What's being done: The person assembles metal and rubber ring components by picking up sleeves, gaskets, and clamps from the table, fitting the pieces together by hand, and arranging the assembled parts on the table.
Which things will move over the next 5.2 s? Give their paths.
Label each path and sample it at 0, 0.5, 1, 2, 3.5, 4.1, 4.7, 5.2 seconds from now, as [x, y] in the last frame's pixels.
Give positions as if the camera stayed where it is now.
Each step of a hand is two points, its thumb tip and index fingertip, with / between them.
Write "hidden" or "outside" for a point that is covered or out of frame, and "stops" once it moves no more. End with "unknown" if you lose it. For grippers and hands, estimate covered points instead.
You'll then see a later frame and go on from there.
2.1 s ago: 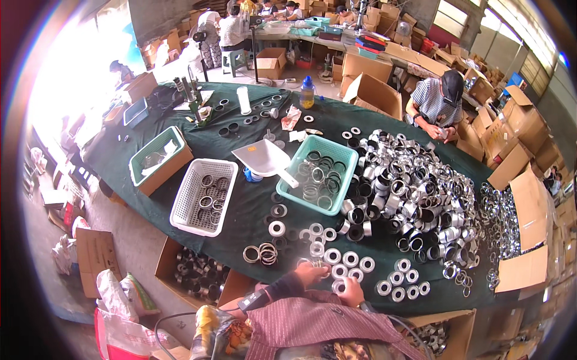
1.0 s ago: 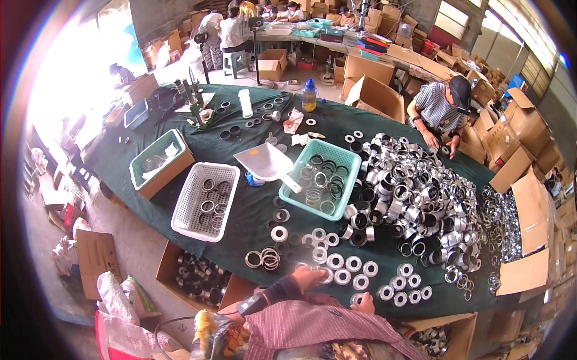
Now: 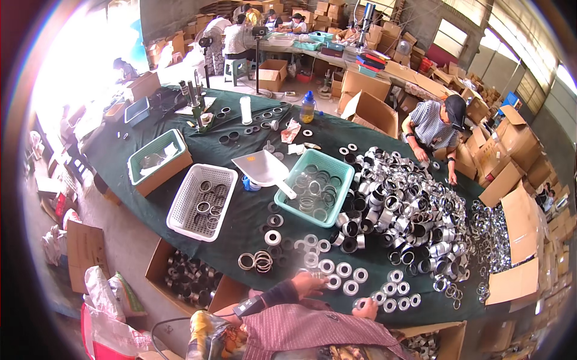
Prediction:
silver metal sleeve with flat rim: [360, 304] [374, 295] stops
silver metal sleeve with flat rim: [360, 275] [360, 275] [360, 275] [360, 275] [356, 276] [366, 282] [363, 282] [380, 277]
small stack of shiny metal clamp rings: [316, 274] [318, 278] [326, 277] [209, 233] [295, 283] [299, 277] [302, 274] [324, 274]
left hand: [323, 279]/[328, 279] [325, 285]/[332, 287] [335, 285]/[343, 291] [223, 234]/[222, 222] [310, 286]/[311, 281] [311, 280]/[313, 276] [313, 278]/[315, 274] [326, 277]/[336, 280]
right hand: [357, 309]/[367, 300] [341, 291]/[346, 279] [327, 300]/[330, 275] [326, 282]/[333, 268] [357, 283]/[355, 271] [364, 284]/[368, 278] [358, 281]/[362, 273] [332, 288]/[328, 265]

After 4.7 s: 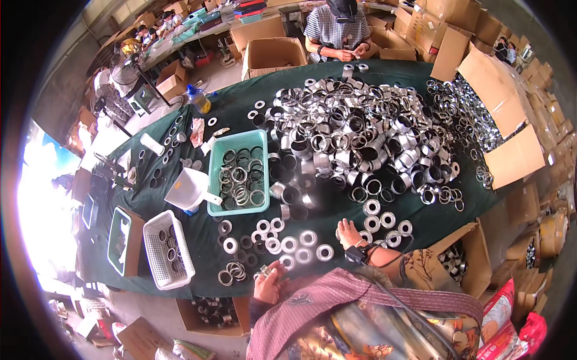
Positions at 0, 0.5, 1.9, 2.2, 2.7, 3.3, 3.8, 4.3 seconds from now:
silver metal sleeve with flat rim: [325, 253] hidden [325, 251] [325, 251] [292, 266] [285, 280] [288, 277] [289, 277]
small stack of shiny metal clamp rings: [263, 272] [275, 267] [260, 281] [268, 278] [279, 278] [284, 278] [287, 275] [290, 274]
left hand: [274, 271]/[277, 263] [280, 269]/[292, 266] [269, 276]/[275, 269] [285, 282]/[289, 270] [301, 295]/[309, 287] [308, 293]/[307, 277] [294, 296]/[304, 276] [292, 291]/[303, 274]
right hand: [339, 232]/[339, 222] [289, 278]/[276, 256] [331, 260]/[325, 242] [331, 259]/[326, 244] [300, 266]/[293, 255] [288, 292]/[279, 273] [295, 286]/[288, 263] [295, 286]/[287, 259]

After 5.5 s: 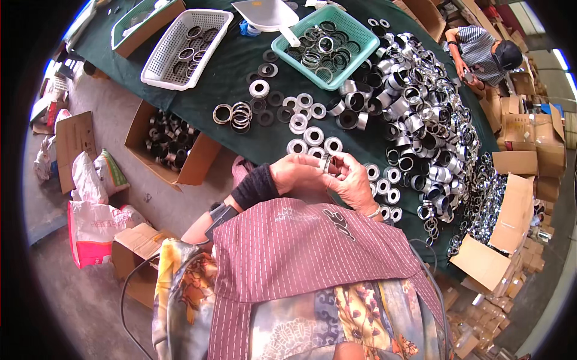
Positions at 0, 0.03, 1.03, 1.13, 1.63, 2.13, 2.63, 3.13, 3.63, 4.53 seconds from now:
silver metal sleeve with flat rim: [333, 166] [332, 165] [325, 163] [326, 164] [337, 175] [335, 172] [328, 148] hidden hidden hidden
silver metal sleeve with flat rim: [333, 146] [333, 146] [333, 146] [333, 146] [333, 146] [333, 146] [330, 148] [328, 149] [328, 160] [326, 161]
small stack of shiny metal clamp rings: [324, 164] [323, 163] [235, 163] [235, 156] [293, 135] hidden hidden hidden hidden hidden
left hand: [321, 174]/[332, 170] [320, 173]/[331, 170] [230, 158]/[235, 157] [230, 151]/[234, 152] [286, 123]/[294, 130] [282, 128]/[290, 134] [237, 164]/[246, 167] [240, 162]/[248, 164] [235, 159]/[244, 162] [255, 150]/[260, 156]
right hand: [321, 178]/[327, 156] [321, 178]/[327, 156] [312, 170]/[320, 151] [312, 171]/[319, 151] [322, 181]/[334, 164] [325, 182]/[341, 161] [329, 159]/[329, 139] [326, 158]/[329, 140] [322, 165]/[328, 157] [383, 168]/[388, 164]

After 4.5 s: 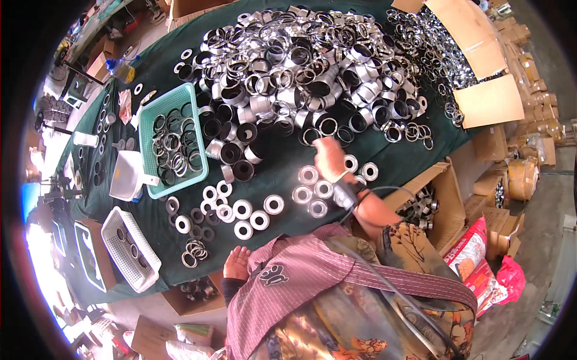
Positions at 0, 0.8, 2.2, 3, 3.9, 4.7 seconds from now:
bunch of shiny metal clamp rings: [320, 131] [331, 131] [293, 124] [285, 120] [246, 217] [242, 224]
left hand: [230, 250]/[239, 247] [237, 248]/[244, 245] [243, 247]/[251, 244] [241, 249]/[247, 244] [248, 217]/[251, 213] [247, 233]/[248, 225]
right hand: [317, 156]/[316, 148] [338, 127]/[336, 121] [297, 124]/[297, 118] [288, 116]/[287, 109] [249, 231]/[236, 210] [257, 226]/[238, 214]

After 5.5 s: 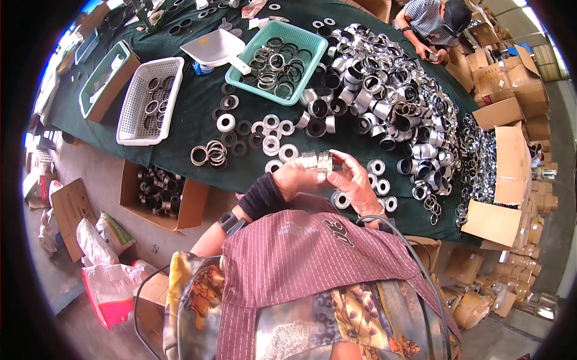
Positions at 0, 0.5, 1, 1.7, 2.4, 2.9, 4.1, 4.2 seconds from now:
bunch of shiny metal clamp rings: [316, 163] [321, 166] [322, 167] [273, 166] [266, 152] [249, 169] [245, 155] [249, 150]
single thin metal clamp ring: hidden hidden hidden [316, 135] [305, 90] [271, 137] stops
left hand: [326, 177]/[333, 166] [324, 185]/[336, 169] [324, 184]/[332, 172] [278, 168]/[283, 162] [273, 157]/[278, 150] [257, 169]/[261, 165] [254, 162]/[259, 153] [259, 158]/[264, 148]
right hand: [330, 173]/[332, 154] [328, 183]/[333, 155] [326, 179]/[330, 162] [313, 139]/[318, 126] [298, 91]/[308, 73] [270, 139]/[270, 136] [275, 115]/[266, 118] [275, 119]/[267, 122]

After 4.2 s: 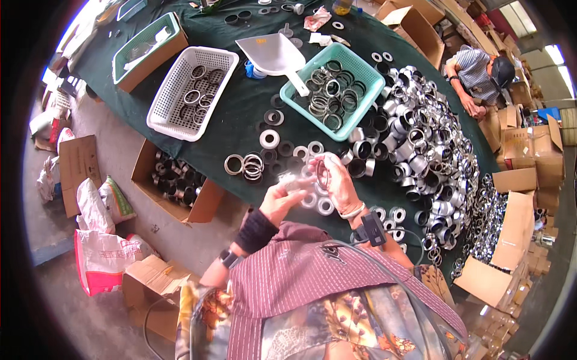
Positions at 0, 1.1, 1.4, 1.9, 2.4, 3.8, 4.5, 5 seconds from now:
bunch of shiny metal clamp rings: [295, 183] [358, 212] [357, 212] [366, 210] [368, 214] [366, 202] [381, 200] [370, 203]
left hand: [303, 194]/[309, 184] [347, 227]/[366, 218] [359, 223]/[369, 219] [359, 236]/[369, 229] [352, 236]/[374, 222] [352, 208]/[356, 204] [365, 184]/[372, 183] [364, 217]/[373, 212]
right hand: [328, 160]/[317, 159] [347, 228]/[362, 184] [349, 228]/[368, 190] [364, 222]/[361, 198] [360, 229]/[366, 199] [356, 213]/[370, 193] [365, 212]/[386, 185] [354, 220]/[375, 188]

